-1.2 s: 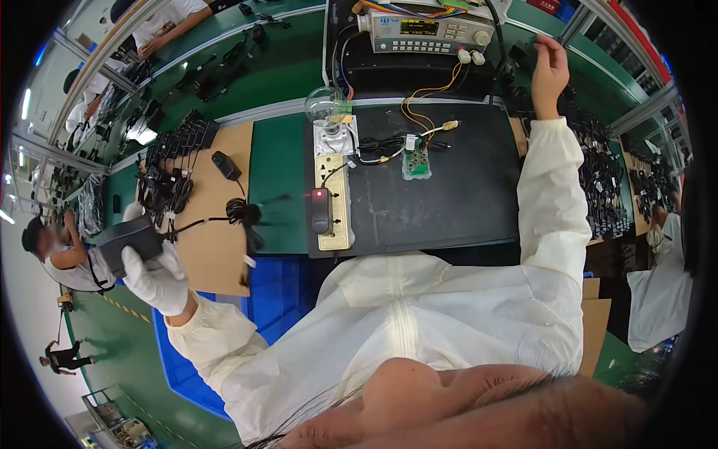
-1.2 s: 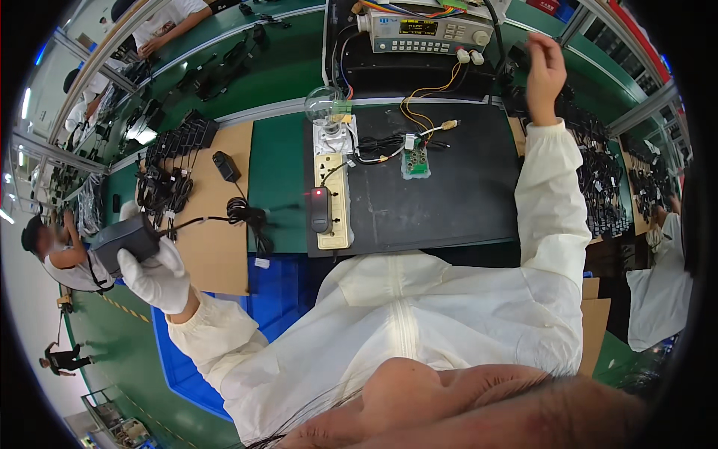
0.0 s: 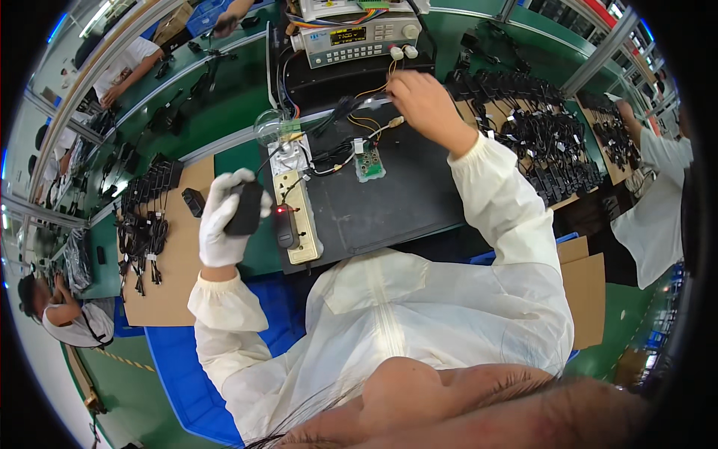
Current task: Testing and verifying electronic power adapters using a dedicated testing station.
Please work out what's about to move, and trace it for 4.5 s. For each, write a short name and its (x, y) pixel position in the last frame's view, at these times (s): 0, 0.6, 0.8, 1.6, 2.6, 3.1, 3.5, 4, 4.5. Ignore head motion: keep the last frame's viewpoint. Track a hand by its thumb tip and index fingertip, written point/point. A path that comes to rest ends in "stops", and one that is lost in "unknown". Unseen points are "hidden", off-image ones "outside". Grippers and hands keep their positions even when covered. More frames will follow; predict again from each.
black power adapter with cable: (245, 209) (247, 173) (268, 175) (268, 188) (279, 178) stops
black power adapter with cable: (285, 226) (285, 226) (285, 226) (285, 226) (285, 226) (286, 223) (274, 230) (181, 306) (202, 295)
left hand: (226, 199)/(235, 176) (238, 158)/(245, 144) (254, 158)/(260, 146) (253, 167)/(265, 161) (272, 160)/(280, 156) (308, 235)/(281, 201) (301, 233)/(270, 203) (189, 331)/(148, 265) (183, 313)/(162, 249)
right hand: (397, 103)/(397, 92) (393, 78)/(395, 69) (391, 73)/(392, 66) (363, 172)/(364, 187) (377, 143)/(375, 141) (378, 144)/(379, 136) (375, 140)/(374, 133) (377, 144)/(377, 136) (376, 146)/(378, 135)

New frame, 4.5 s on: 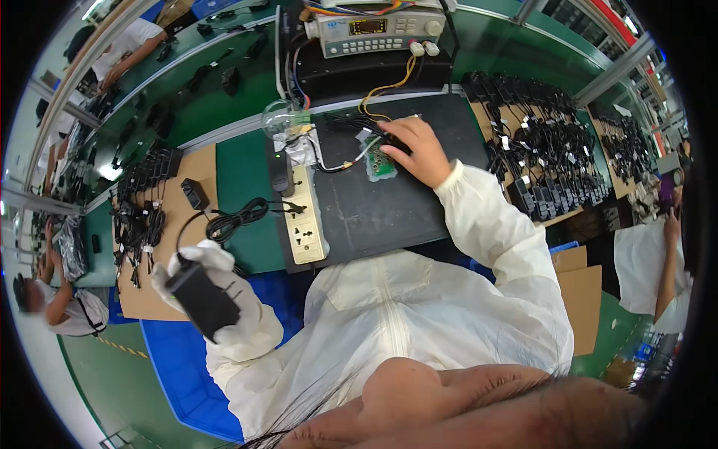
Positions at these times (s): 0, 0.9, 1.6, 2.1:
black power adapter with cable: (203, 300) (181, 111) stops
black power adapter with cable: hidden hidden (159, 156) (241, 250)
left hand: (185, 325)/(160, 254) (254, 66)/(251, 53) (137, 139)/(161, 105) (208, 237)/(240, 206)
right hand: (388, 144)/(389, 133) (485, 36)/(494, 29) (472, 46)/(471, 35) (388, 258)/(380, 260)

